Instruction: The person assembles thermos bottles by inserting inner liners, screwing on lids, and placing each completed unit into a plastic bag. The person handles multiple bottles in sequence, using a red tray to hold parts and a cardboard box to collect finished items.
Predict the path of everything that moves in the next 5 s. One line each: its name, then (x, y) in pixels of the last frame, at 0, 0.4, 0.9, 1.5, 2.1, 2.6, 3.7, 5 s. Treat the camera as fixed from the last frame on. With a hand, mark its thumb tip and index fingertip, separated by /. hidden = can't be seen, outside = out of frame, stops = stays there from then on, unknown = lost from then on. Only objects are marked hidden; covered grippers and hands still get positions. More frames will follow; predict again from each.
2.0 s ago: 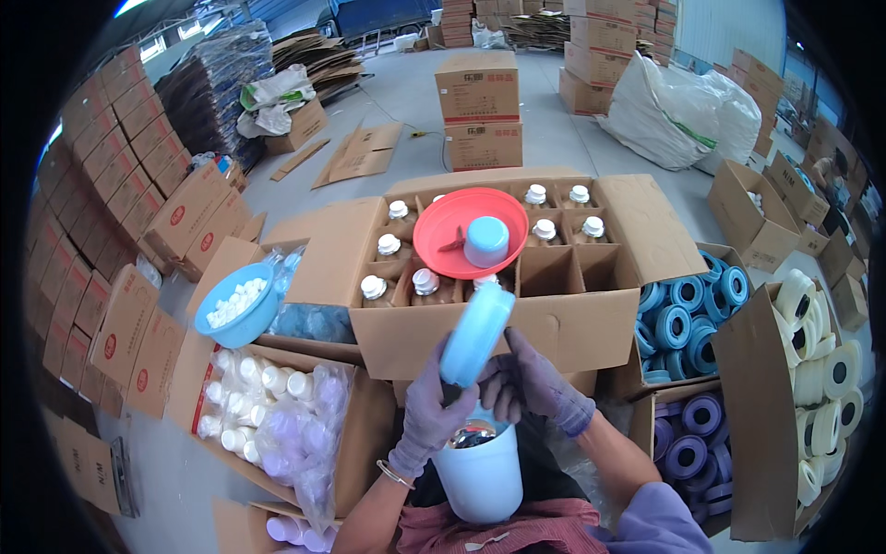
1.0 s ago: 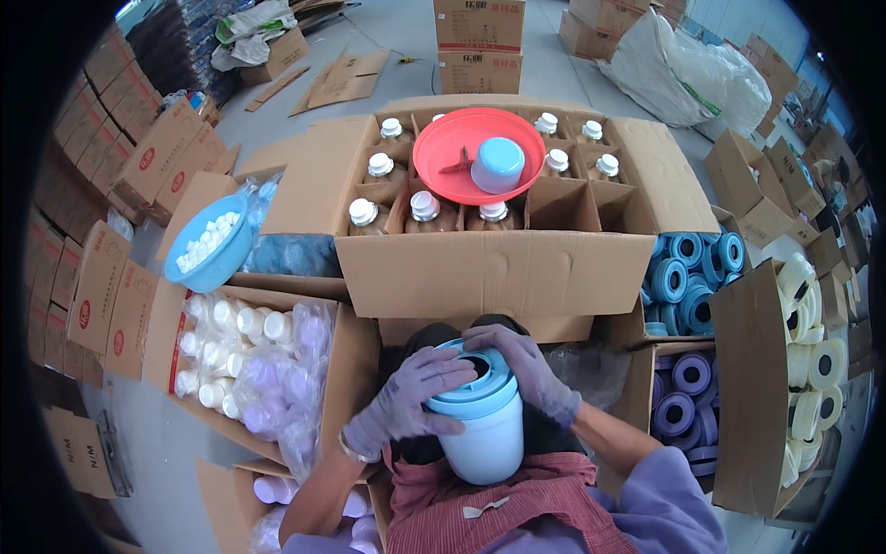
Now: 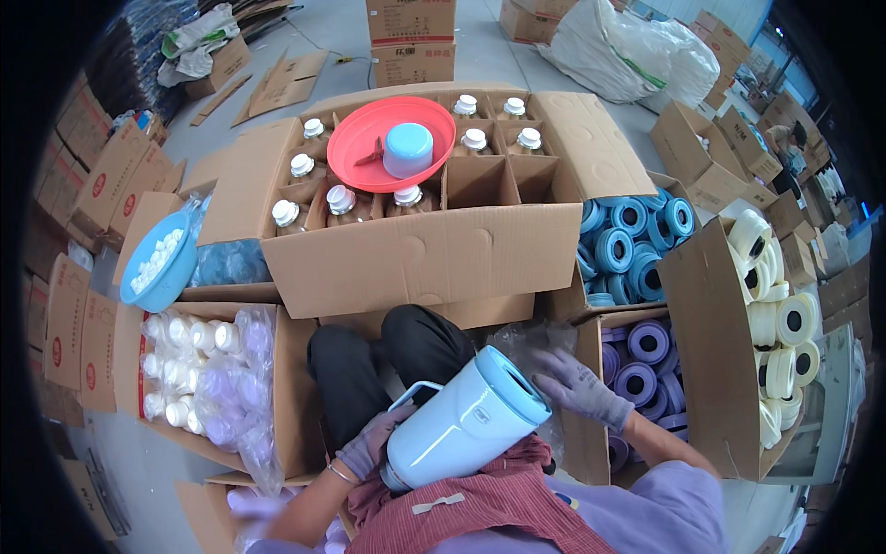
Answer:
light blue thermos body: (457, 427) (438, 381) (433, 376) (429, 456) (428, 440) (423, 415) (437, 428) (419, 428)
blue thermos base ring: (514, 385) (513, 347) (475, 304) (421, 420) (416, 395) (404, 357) (477, 409) (409, 397)
red two-pronged wrench: (371, 155) (371, 155) (371, 155) (371, 155) (371, 155) (368, 156) (531, 392) (352, 167)
left hand: (417, 428)/(428, 417) (384, 376)/(394, 361) (369, 365)/(392, 356) (404, 415)/(398, 401) (414, 406)/(407, 380) (395, 369)/(410, 346) (441, 386)/(445, 353) (412, 377)/(422, 366)
right hand: (536, 386)/(527, 371) (500, 324)/(489, 294) (504, 259)/(467, 246) (452, 381)/(417, 359) (444, 351)/(418, 347) (372, 155)/(371, 151) (519, 392)/(516, 398) (445, 448)/(374, 416)

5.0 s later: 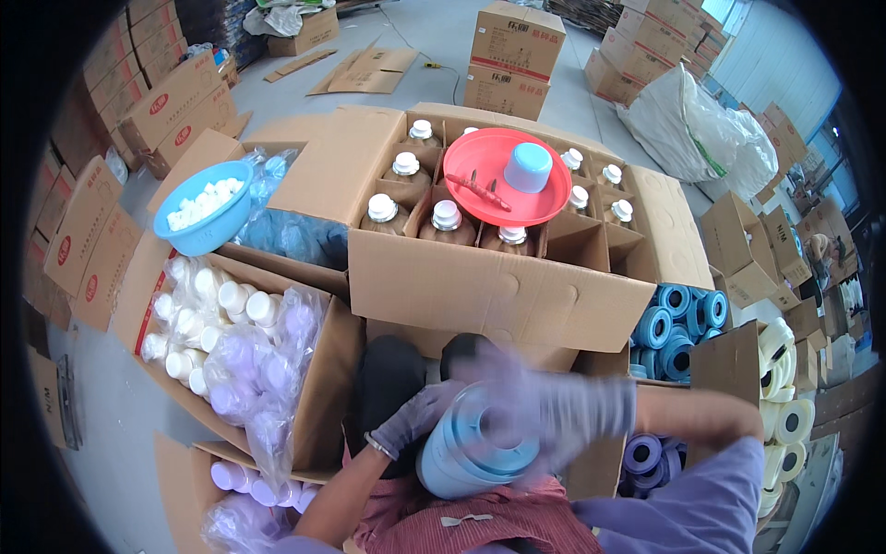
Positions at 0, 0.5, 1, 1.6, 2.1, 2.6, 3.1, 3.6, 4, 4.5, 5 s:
light blue thermos body: (460, 457) (474, 458) (474, 447) (433, 474) (444, 479) (438, 470) (336, 342) (354, 313) (475, 435) (470, 423) (470, 423)
blue thermos base ring: (493, 432) (536, 437) (523, 414) (435, 408) (482, 435) (449, 419) (264, 318) (253, 328) hidden hidden hidden
light blue cup cap: (527, 166) (527, 166) (527, 166) (527, 166) (527, 166) (527, 166) (527, 173) (474, 307) (458, 365) (457, 355) (457, 355)
red two-pronged wrench: (478, 190) (478, 190) (478, 190) (470, 185) (532, 434) (462, 396) (488, 187) stops
cardboard box flap: (336, 163) (336, 163) (336, 163) (336, 163) (336, 163) (336, 163) (336, 163) (336, 163) (336, 163) (376, 178) (354, 182)
left hand: (462, 406)/(471, 397) (497, 497)/(483, 442) (447, 450)/(451, 425) (370, 429)/(384, 427) (420, 415)/(431, 433) (406, 502)/(386, 455) (350, 403)/(339, 400) (361, 380)/(373, 370) (408, 468)/(435, 456) (364, 225)/(368, 216) (349, 225)/(342, 230)
right hand: (514, 484)/(454, 445) (510, 434)/(497, 394) (508, 420)/(489, 370) (477, 196)/(483, 179) (533, 438)/(506, 434) (465, 413)/(462, 389) (515, 173)/(521, 144) (472, 271)/(442, 285) (463, 372)/(451, 337) (375, 235)/(369, 216) (350, 260)/(355, 241)

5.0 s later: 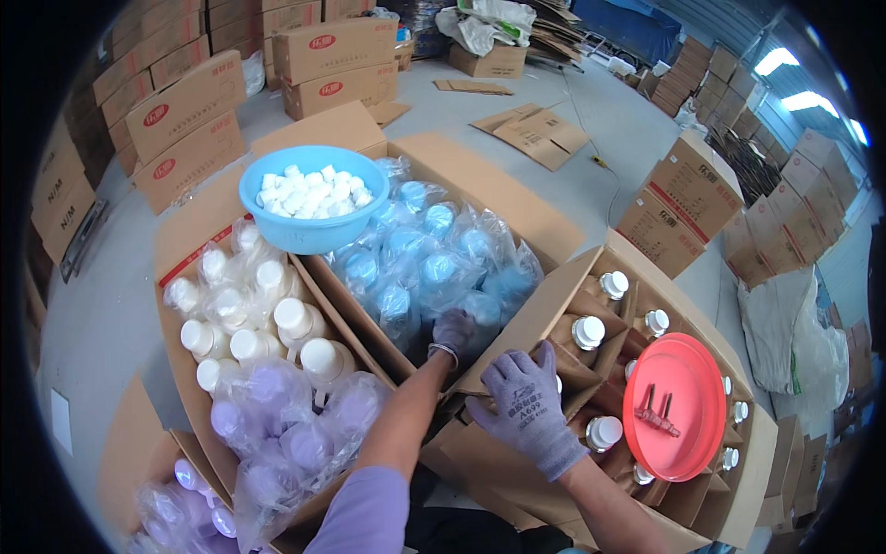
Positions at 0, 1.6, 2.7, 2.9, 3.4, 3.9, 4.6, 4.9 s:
light blue cup cap: outside outside outside (175, 540) (212, 533) hidden hidden hidden
clear plastic bag: (464, 321) outside hidden hidden outside outside hidden hidden
purple cup cap: hidden hidden outside outside outside hidden (674, 408) (684, 406)
silver glass liner: (727, 460) (727, 460) (727, 460) (727, 460) (727, 460) (727, 460) (727, 460) (711, 451)
cardboard box flap: (533, 316) (525, 280) stops
left hand: (475, 315)/(464, 314) outside outside outside outside/(247, 550) outside (666, 432)/(685, 382) (613, 553)/(640, 529)
right hand: (475, 402)/(493, 383) outside/(582, 549) outside outside outside outside/(400, 528) (665, 529)/(678, 518) (706, 451)/(720, 436)

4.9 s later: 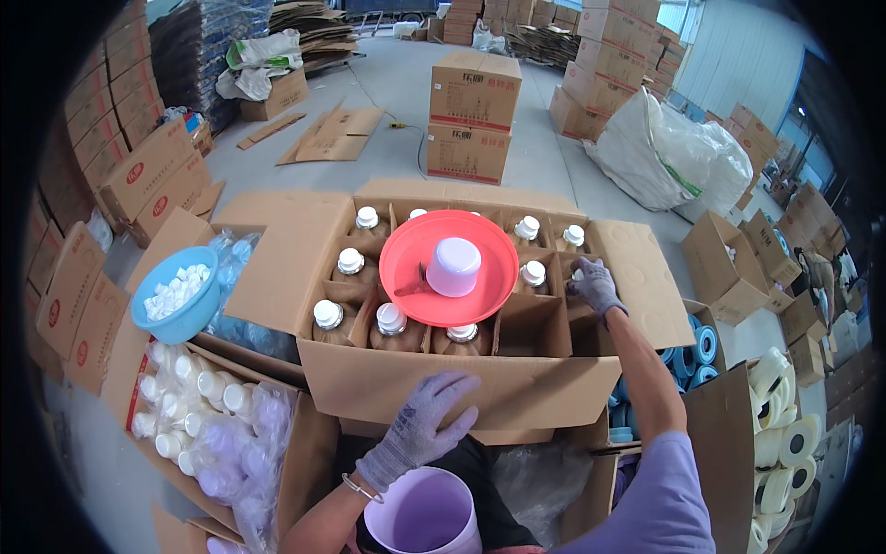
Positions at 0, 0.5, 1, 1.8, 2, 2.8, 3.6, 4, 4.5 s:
purple thermos body: (424, 519) (424, 519) (398, 539) (359, 509) (365, 506) (431, 527) stops
silver glass liner: (580, 281) (543, 329) (326, 506) (400, 488) (404, 481) (414, 490) (433, 508) stops
purple thermos base ring: hidden hidden hidden hidden hidden (612, 553) (595, 433) (427, 388) (448, 418)
left hand: (471, 412)/(474, 379) (432, 291)/(478, 293) (340, 525)/(313, 478) (383, 511)/(384, 489) (381, 505)/(382, 488) (412, 480)/(405, 458) (518, 470)/(519, 411) (433, 435)/(412, 397) (457, 488)/(445, 422)
right hand: (573, 284)/(578, 264) (587, 381)/(615, 344) outside/(475, 538) (381, 549)/(376, 478) (388, 545)/(388, 475) outside/(612, 546) (623, 446)/(633, 409) (431, 433)/(461, 367) (441, 429)/(426, 382)

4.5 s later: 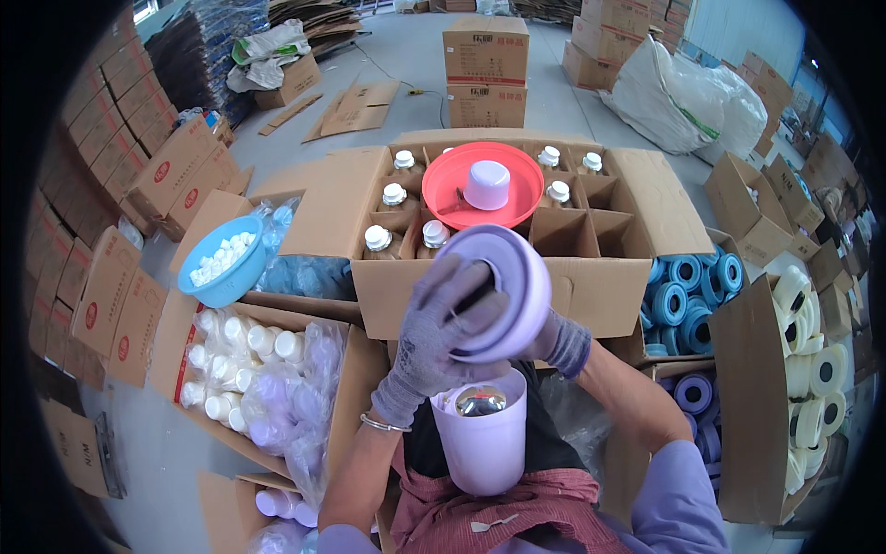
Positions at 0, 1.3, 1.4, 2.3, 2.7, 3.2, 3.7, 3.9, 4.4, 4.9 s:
purple thermos body: (482, 436) (498, 462) (518, 461) (524, 401) (523, 394) (521, 448) (509, 485) (513, 479) (491, 464) (503, 462)
purple thermos base ring: (490, 294) (533, 434) (580, 438) (603, 398) (590, 376) (554, 408) (523, 457) (523, 455) (478, 429) (516, 426)
left hand: (502, 364)/(488, 286) (473, 392)/(466, 361) (496, 418)/(478, 384) (501, 416)/(515, 405) (470, 398)/(488, 383) (472, 429)/(476, 415) (504, 451)/(507, 440) (508, 444)/(504, 442) (479, 425)/(466, 425) (483, 480)/(457, 430)
right hand: (484, 308)/(468, 272) (548, 476)/(546, 437) (570, 458)/(581, 415) (597, 347)/(565, 351) (584, 331)/(557, 330) (542, 380)/(525, 367) (512, 396)/(497, 402) (511, 402)/(491, 404) (470, 383)/(454, 384) (531, 480)/(494, 443)

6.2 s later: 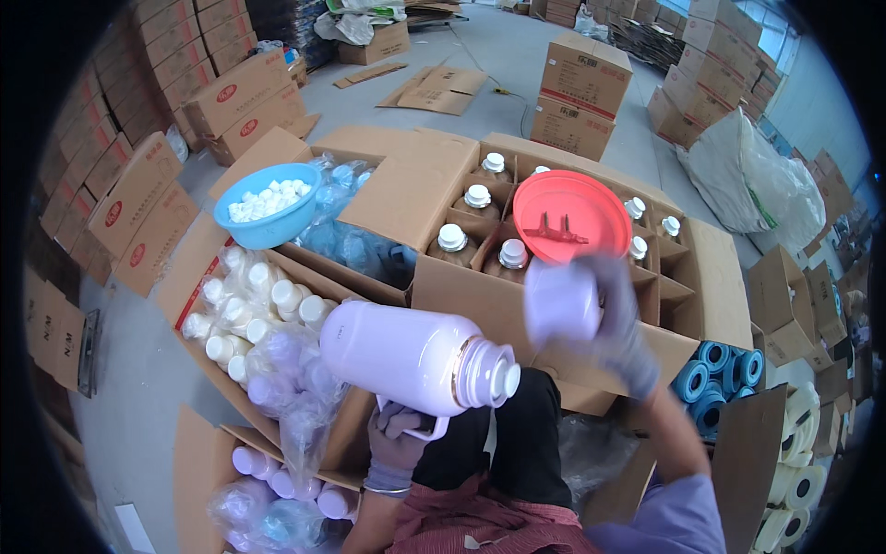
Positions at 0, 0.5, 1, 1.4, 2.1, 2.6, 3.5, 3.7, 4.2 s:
purple thermos body: (408, 357) (485, 438) (504, 429) (491, 422) (488, 475) (488, 475) (488, 475) (475, 479) (292, 341)
purple cup cap: (561, 302) (524, 342) (520, 388) (514, 389) (493, 401) (493, 401) (493, 401) (480, 403) (228, 375)
clear plastic bag: hidden hidden (342, 262) (319, 237) (383, 307) (354, 392) (498, 449) (477, 454) (288, 349)
left hand: (399, 404)/(392, 410) (459, 408)/(452, 355) (360, 262)/(344, 259) (309, 257)/(302, 247) (447, 302)/(395, 224) (417, 435)/(395, 414) (414, 502)/(419, 493) (429, 465)/(435, 443) (293, 395)/(303, 381)
right hand: (538, 331)/(567, 257) (515, 332)/(499, 325) (515, 391)/(513, 357) (513, 385)/(495, 356) (450, 268)/(456, 272) (453, 372)/(430, 362) (530, 523)/(529, 512) (534, 535)/(529, 525) (401, 298)/(388, 265)

